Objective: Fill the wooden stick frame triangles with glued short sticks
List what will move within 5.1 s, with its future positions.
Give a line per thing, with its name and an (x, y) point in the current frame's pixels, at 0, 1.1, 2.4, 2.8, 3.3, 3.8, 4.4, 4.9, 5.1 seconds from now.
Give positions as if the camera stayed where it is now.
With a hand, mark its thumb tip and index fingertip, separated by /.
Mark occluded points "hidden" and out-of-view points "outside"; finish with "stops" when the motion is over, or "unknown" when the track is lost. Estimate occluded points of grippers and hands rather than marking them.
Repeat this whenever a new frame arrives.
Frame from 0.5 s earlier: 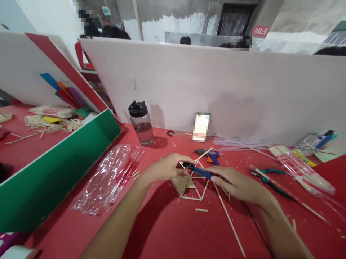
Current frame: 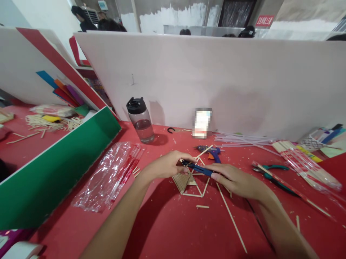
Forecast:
blue-handled cutting pliers: (201, 170) (195, 164) (249, 189) (253, 185) stops
long thin wooden stick: (204, 153) (201, 150) (230, 193) stops
short cut wooden stick piece: hidden hidden (214, 171) (217, 181) (206, 170) (191, 182) (192, 183) stops
left hand: (187, 172)/(199, 164) (181, 169)/(194, 166) (197, 182)/(210, 181) (202, 190)/(221, 193) (196, 179)/(203, 168) (194, 185)/(201, 181) (189, 181)/(189, 179) (187, 181)/(187, 181) (183, 181)/(188, 181)
right hand: (210, 175)/(199, 168) (201, 169)/(206, 173) (237, 180)/(236, 168) (225, 184)/(216, 182) (227, 191)/(219, 188) (197, 182)/(192, 186) (198, 183)/(195, 185) (200, 185)/(195, 186) (200, 186)/(196, 188)

